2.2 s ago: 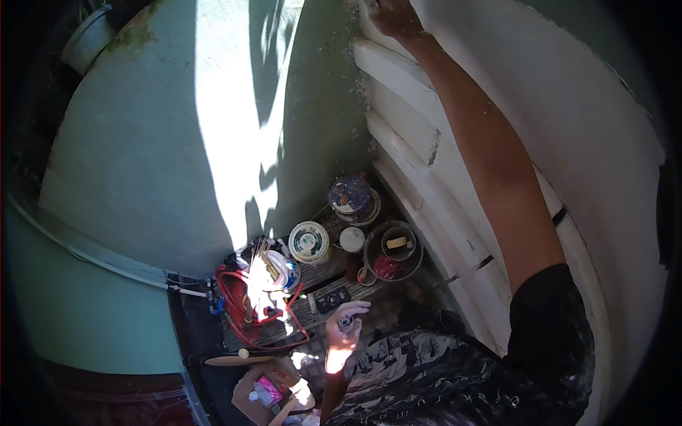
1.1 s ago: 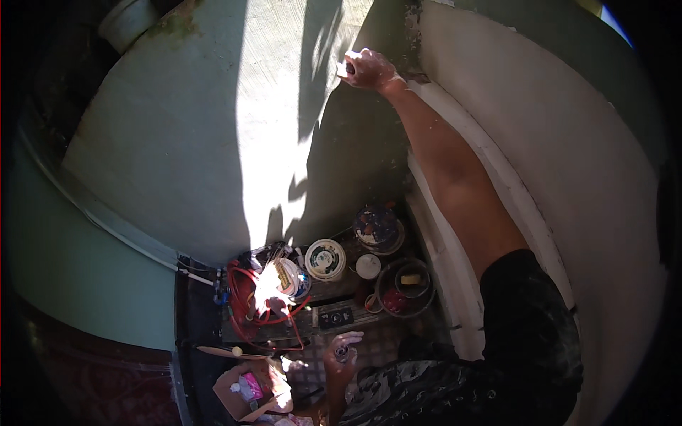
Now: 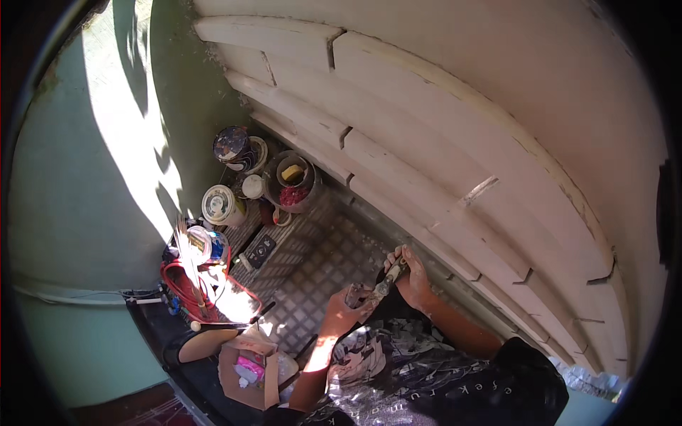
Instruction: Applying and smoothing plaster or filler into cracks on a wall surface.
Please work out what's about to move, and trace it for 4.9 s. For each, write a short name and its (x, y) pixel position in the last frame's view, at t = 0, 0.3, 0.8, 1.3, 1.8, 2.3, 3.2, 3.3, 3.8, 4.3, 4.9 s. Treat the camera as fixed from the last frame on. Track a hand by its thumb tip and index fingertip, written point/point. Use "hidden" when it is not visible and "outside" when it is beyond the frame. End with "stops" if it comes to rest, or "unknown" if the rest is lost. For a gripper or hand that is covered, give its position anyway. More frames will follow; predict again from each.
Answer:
narrow putty knife with black and yellow handle: (388, 280) (411, 300) (450, 327) (456, 307) (502, 345) (551, 325) (487, 310) (476, 315) (446, 327) (450, 369) (517, 364)
wide scraper with round metal-ended handle: (356, 296) (377, 307) (434, 328) (396, 310) (404, 299) (434, 301) (449, 245) (450, 241) (452, 241) (464, 252) (472, 251)
left hand: (373, 301)/(368, 293) (389, 313)/(381, 304) (440, 331)/(436, 323) (407, 310)/(395, 308) (412, 304)/(401, 303) (440, 319)/(439, 314) (447, 261)/(448, 252) (450, 258)/(449, 250) (448, 252)/(451, 248) (462, 266)/(464, 260) (470, 263)/(473, 257)
right hand: (405, 248)/(399, 256) (427, 288)/(421, 289) (450, 340)/(451, 327) (450, 306)/(444, 309) (498, 346)/(498, 341) (545, 319)/(557, 323) (484, 308)/(487, 308) (468, 307)/(475, 315) (442, 318)/(455, 325) (447, 358)/(457, 368) (511, 361)/(521, 364)

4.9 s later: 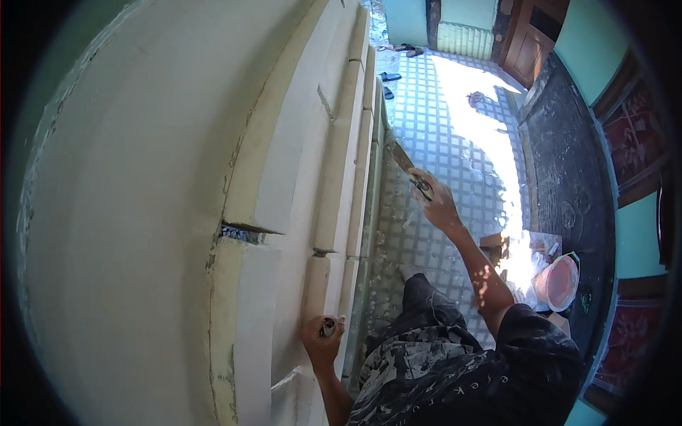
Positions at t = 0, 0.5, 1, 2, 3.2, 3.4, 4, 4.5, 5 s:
narrow putty knife with black and yellow handle: (413, 175) (368, 120) (370, 71) (355, 93) (422, 271) (413, 277) (362, 266) (371, 261) (383, 254)
wide scraper with round metal-ended handle: (328, 327) (335, 332) (335, 331) (337, 335) (328, 320) (325, 315) (327, 313) stops
left hand: (341, 319)/(333, 323) (344, 324)/(335, 328) (342, 320)/(335, 325) (344, 326)/(340, 329) (342, 315)/(335, 317) (341, 312)/(332, 315) (342, 308)/(331, 316) stops
right hand: (413, 187)/(411, 169) (385, 130)/(372, 115) (351, 62)/(360, 66) (342, 92)/(364, 79) (422, 251)/(422, 261) (442, 257)/(431, 268) (377, 280)/(381, 277) (369, 276)/(372, 263) (376, 272)/(369, 251)

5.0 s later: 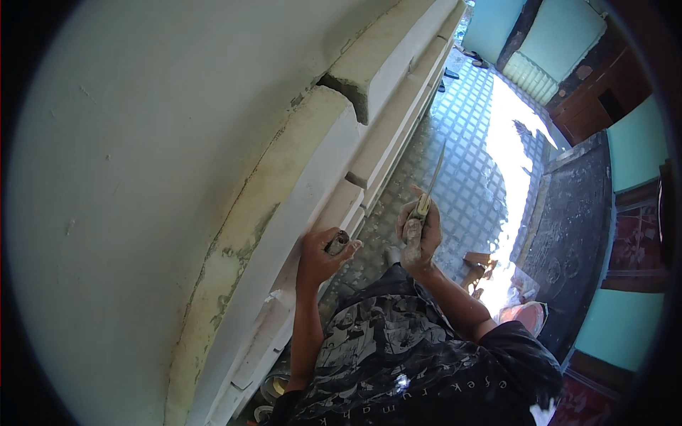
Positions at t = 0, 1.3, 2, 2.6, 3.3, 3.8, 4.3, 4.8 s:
narrow putty knife with black and yellow handle: (425, 202) (397, 195) (396, 213) (397, 173) (425, 195) (414, 182) (445, 165) (427, 130)
wide scraper with round metal-ended handle: (338, 243) (343, 248) (318, 248) (320, 253) (398, 211) (376, 202) (366, 197) (350, 199)
left hand: (356, 244)/(340, 246) (359, 249)/(353, 245) (336, 241)/(336, 242) (334, 242)/(332, 243) (407, 207)/(408, 200) (386, 192)/(388, 183) (378, 192)/(378, 187) (365, 191)/(368, 190)
right hand: (412, 217)/(411, 195) (392, 207)/(397, 204) (388, 220)/(395, 201) (389, 183)/(399, 165) (423, 203)/(422, 196) (410, 188)/(411, 175) (439, 174)/(439, 165) (428, 137)/(422, 128)

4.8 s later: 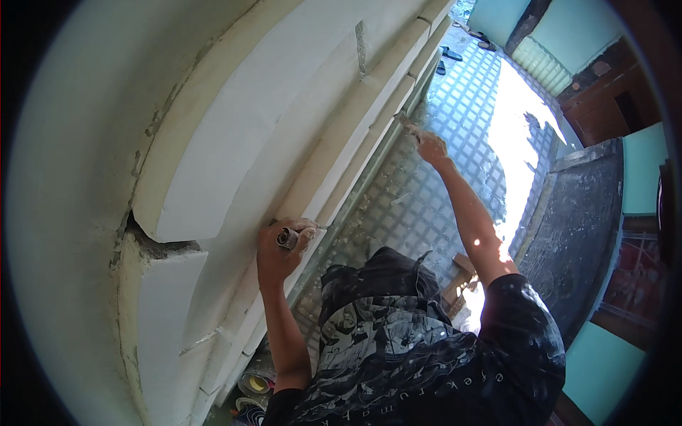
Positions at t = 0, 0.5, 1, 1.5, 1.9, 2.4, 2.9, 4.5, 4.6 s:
narrow putty knife with black and yellow handle: (413, 130) (397, 157) (386, 215) (395, 225) (378, 175) (376, 176) (378, 179) (348, 269) (340, 242)
wide scraper with round metal-ended handle: (287, 239) (294, 234) (297, 231) (295, 233) (298, 232) (303, 227) (308, 226) (233, 346) (229, 345)
left hand: (305, 230)/(309, 228) (311, 229)/(310, 226) (317, 229)/(316, 228) (318, 228)/(317, 228) (318, 228)/(318, 228) (324, 225)/(323, 222) (327, 224)/(326, 222) (246, 335)/(257, 338) (246, 333)/(251, 333)
right hand: (414, 139)/(408, 127) (401, 175)/(397, 154) (384, 220)/(379, 202) (392, 228)/(380, 214) (379, 193)/(374, 175) (387, 189)/(373, 175) (391, 198)/(378, 183) (353, 267)/(338, 247) (350, 265)/(333, 242)

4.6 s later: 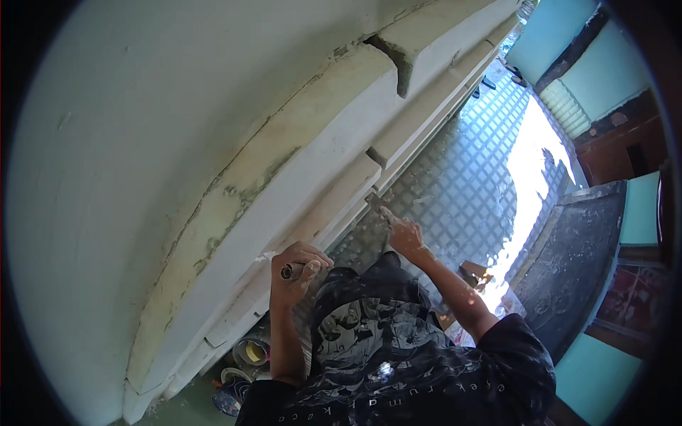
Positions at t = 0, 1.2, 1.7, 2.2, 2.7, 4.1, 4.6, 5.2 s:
narrow putty knife with black and yellow handle: (384, 212) (403, 203) (403, 229) (376, 241) (377, 230) (373, 218) (369, 221) (363, 218)
wide scraper with round metal-ended handle: (292, 272) (286, 255) (293, 251) (290, 254) (288, 254) (296, 270) (361, 260) (350, 230)
left hand: (316, 258)/(318, 261) (308, 251)/(311, 255) (316, 250)/(313, 253) (314, 250)/(312, 251) (313, 253)/(312, 256) (302, 251)/(316, 255) (359, 252)/(365, 248) (354, 222)/(360, 224)
right hand: (389, 234)/(378, 211) (411, 210)/(393, 199) (418, 244)/(406, 239) (382, 240)/(369, 220) (386, 251)/(373, 235) (383, 228)/(368, 219) (376, 230)/(361, 218) (369, 227)/(358, 217)

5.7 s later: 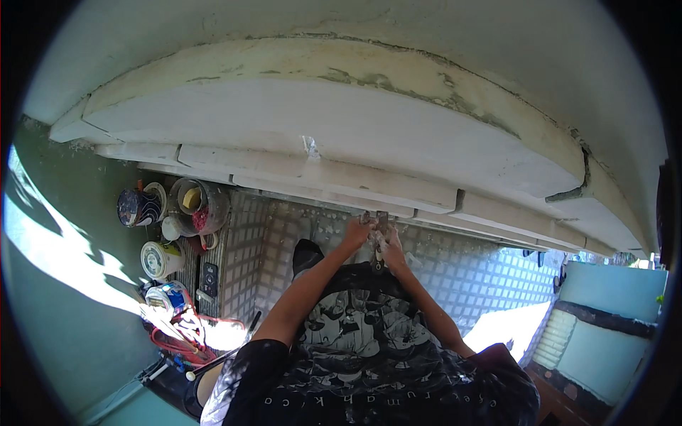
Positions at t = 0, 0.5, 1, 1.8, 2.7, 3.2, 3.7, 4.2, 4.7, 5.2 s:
narrow putty knife with black and yellow handle: (380, 236) (385, 234) (383, 227) (385, 227) (368, 224) (373, 225) (378, 228) (369, 222) (367, 222) (374, 222)
wide scraper with round metal-ended handle: (365, 222) (366, 222) (353, 222) (338, 229) (327, 229) stops
left hand: (376, 221)/(374, 229) (375, 223)/(372, 227) (359, 224)/(356, 228) (344, 229)/(344, 233) (333, 232)/(334, 232) stops
right hand: (380, 233)/(390, 221) (381, 227)/(377, 228) (378, 217)/(377, 224) (374, 216)/(376, 223) (361, 211)/(361, 223) (371, 210)/(368, 222) (372, 213)/(371, 225) (364, 206)/(363, 219) (363, 206)/(361, 219) (367, 211)/(365, 219)

